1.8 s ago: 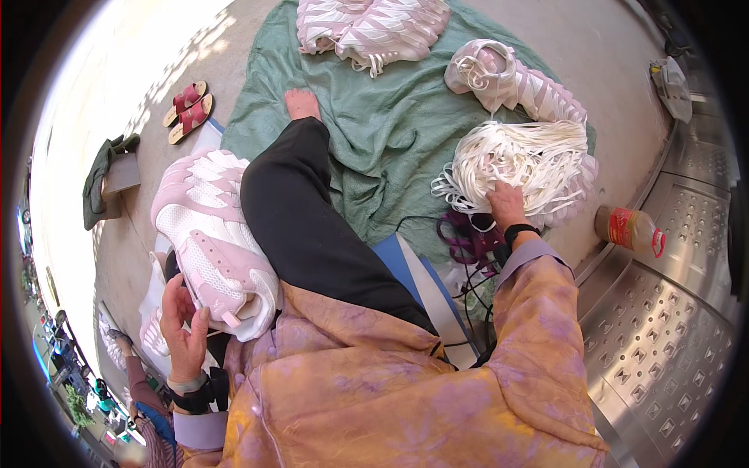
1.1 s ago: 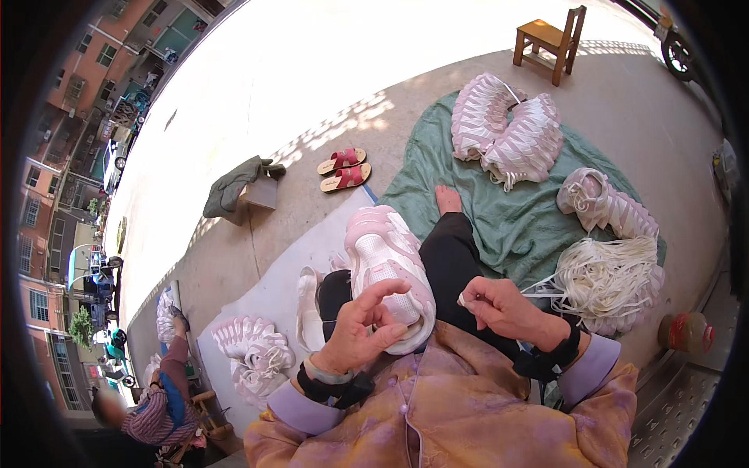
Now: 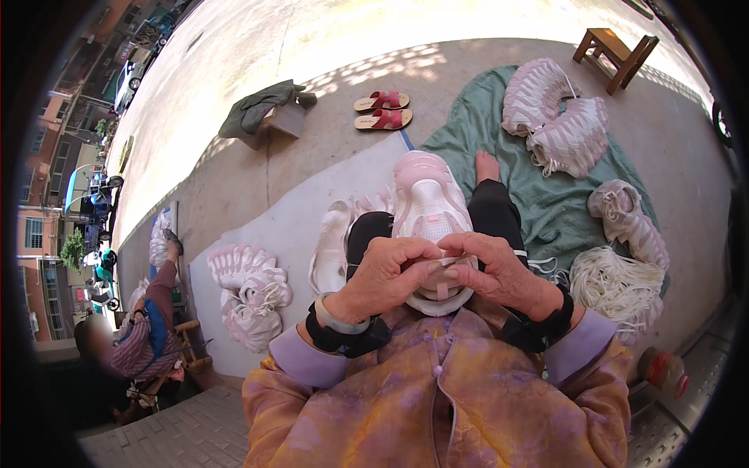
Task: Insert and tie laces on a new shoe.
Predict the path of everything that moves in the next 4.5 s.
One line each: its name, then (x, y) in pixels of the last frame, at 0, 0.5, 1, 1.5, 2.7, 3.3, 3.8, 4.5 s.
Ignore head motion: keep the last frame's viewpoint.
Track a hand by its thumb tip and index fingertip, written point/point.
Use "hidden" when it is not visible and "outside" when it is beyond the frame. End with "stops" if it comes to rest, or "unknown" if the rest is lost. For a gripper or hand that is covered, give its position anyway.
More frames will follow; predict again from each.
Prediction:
white shoelace: (446, 260) (456, 237) (442, 226) (437, 215) (437, 216) (436, 215) (436, 219) (498, 226)
left hand: (436, 265)/(438, 259) (419, 257)/(421, 254) (436, 230)/(436, 222) (433, 223)/(422, 215) (431, 222)/(422, 214) (432, 222)/(422, 214) (427, 234)/(420, 223) (418, 230)/(413, 227)
right hand: (450, 274)/(445, 253) (495, 225)/(497, 222) (450, 232)/(444, 219) (455, 219)/(454, 214) (456, 215)/(457, 214) (452, 213)/(455, 213) (453, 218)/(454, 212) (427, 220)/(430, 222)

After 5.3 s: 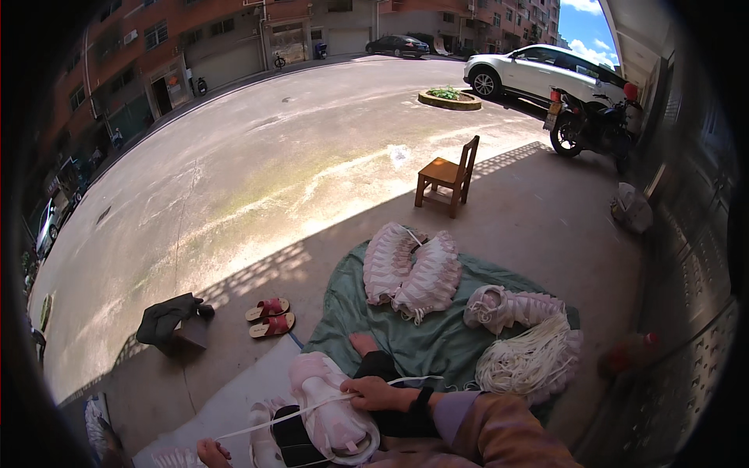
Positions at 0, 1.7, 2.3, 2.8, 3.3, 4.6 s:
white shoelace: (318, 405) (322, 388) (322, 401) (342, 389) (319, 413) (325, 400)
left hand: (217, 435)/(220, 441) (158, 423)/(158, 424) (140, 447)/(138, 441) (120, 467)/(122, 464) (124, 444)/(134, 455) (341, 443)/(336, 446)
right hand: (357, 399)/(347, 390) (380, 310)/(379, 308) (402, 298)/(403, 291) unknown

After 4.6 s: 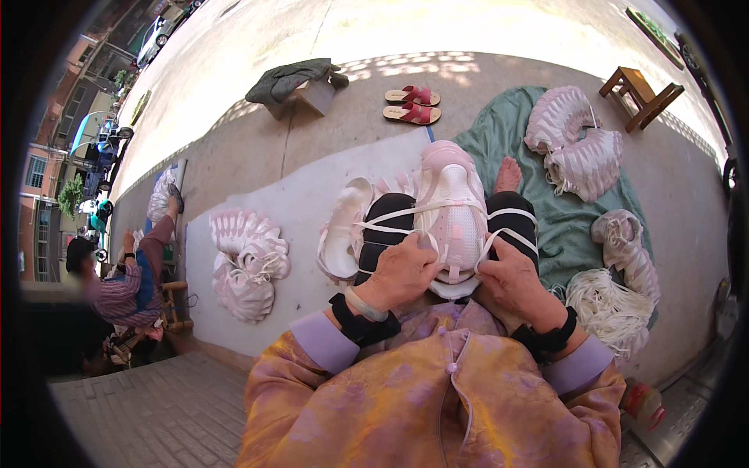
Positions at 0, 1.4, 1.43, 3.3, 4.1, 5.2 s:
left hand: (437, 264)/(429, 265) (461, 237)/(462, 229) (460, 235)/(460, 227) (408, 200)/(410, 201) (438, 192)/(434, 180) (438, 229)/(434, 203)
right hand: (485, 272)/(486, 269) (486, 202)/(486, 200) (484, 203)/(484, 201) (477, 212)/(482, 209) (459, 224)/(455, 198) (449, 217)/(452, 213)

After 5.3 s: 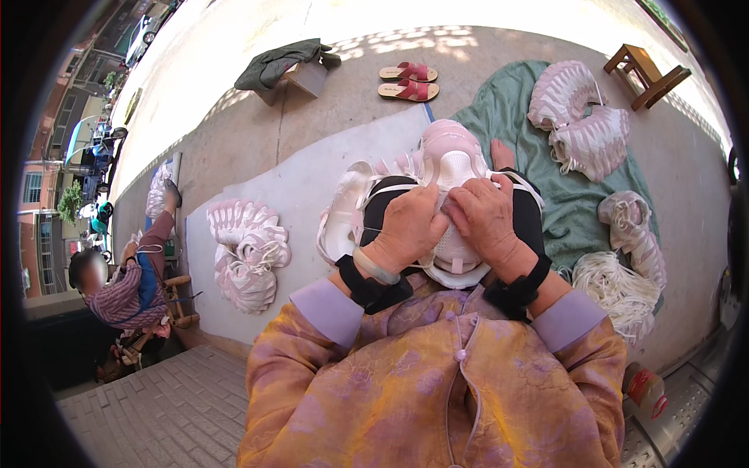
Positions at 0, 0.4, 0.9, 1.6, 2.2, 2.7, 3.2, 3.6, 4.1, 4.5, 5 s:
white shoelace: (447, 191) (445, 190) (468, 201) (460, 201) (459, 201) (465, 205) (452, 193) (452, 193) (452, 193) (452, 193) (485, 189)
left hand: (436, 215)/(436, 188) (428, 210)/(441, 191) (439, 214)/(440, 190) (426, 183)/(423, 184) (440, 186)/(443, 186) (449, 222)/(442, 197) (441, 254)/(422, 218) (433, 233)/(417, 218) (437, 229)/(422, 217) (440, 233)/(426, 212) (462, 192)/(447, 164)
right hand: (450, 206)/(455, 201) (447, 204)/(453, 201) (583, 261)/(588, 266) (524, 227)/(526, 217) (489, 218)/(492, 216) (547, 274)/(554, 268) (466, 246)/(483, 204) (461, 235)/(472, 198) (466, 227)/(476, 194) (469, 232)/(487, 209) (463, 238)/(479, 175)

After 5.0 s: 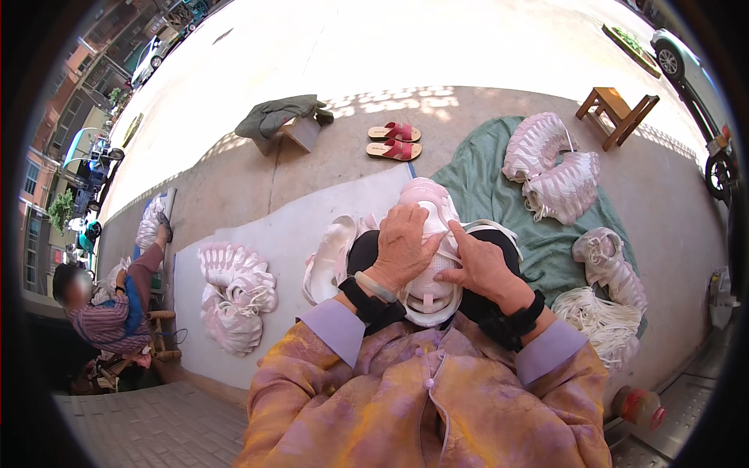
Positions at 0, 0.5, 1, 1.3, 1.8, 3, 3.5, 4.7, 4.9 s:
white shoelace: (459, 234) (456, 232) (450, 234) (450, 236) (449, 227) (452, 240) (405, 241) (436, 239) (432, 239)
left hand: (438, 238)/(426, 214) (441, 242)/(429, 196) (440, 242)/(423, 199) (441, 241)/(435, 212) (446, 237)/(441, 227) (434, 247)/(428, 232) (219, 334)/(217, 341) (261, 223)/(275, 224) (365, 237)/(365, 224)
right hand: (440, 278)/(454, 223) (451, 256)/(456, 231) (457, 247)/(461, 240) (456, 244)/(458, 242) (454, 233)/(454, 235) (449, 246)/(456, 244) (446, 247)/(450, 245) (728, 265)/(725, 255) (619, 234)/(614, 212)

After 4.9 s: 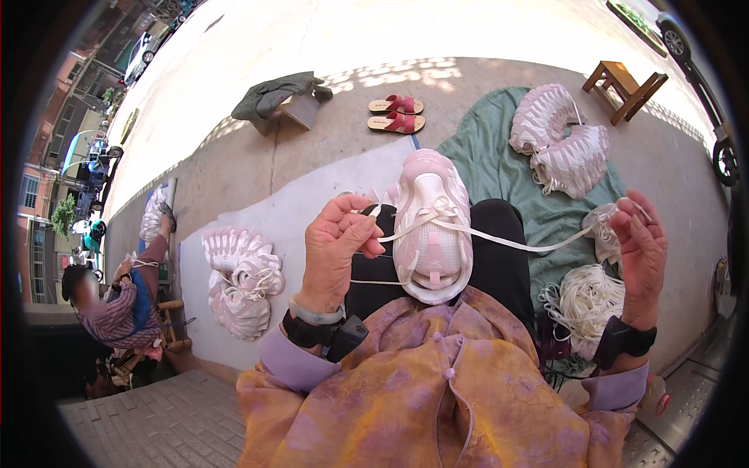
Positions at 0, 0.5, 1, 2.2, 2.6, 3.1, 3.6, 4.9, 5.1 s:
white shoelace: (439, 219) (443, 213) (446, 220) (426, 221) (475, 290) (449, 223) (451, 214) (452, 208) (452, 206)
left hand: (368, 218)/(367, 204) (431, 235)/(430, 214) (435, 245)/(437, 223) (484, 272)/(482, 218) (471, 302)/(461, 307) (501, 319)/(479, 316) stops
right hand: (636, 217)/(630, 193) (439, 238)/(433, 250) (439, 248)/(442, 265) (476, 241)/(482, 238) (671, 195)/(666, 203) (466, 217)/(469, 205) (472, 176)/(467, 184) (472, 184)/(471, 194) (469, 182)/(471, 202)

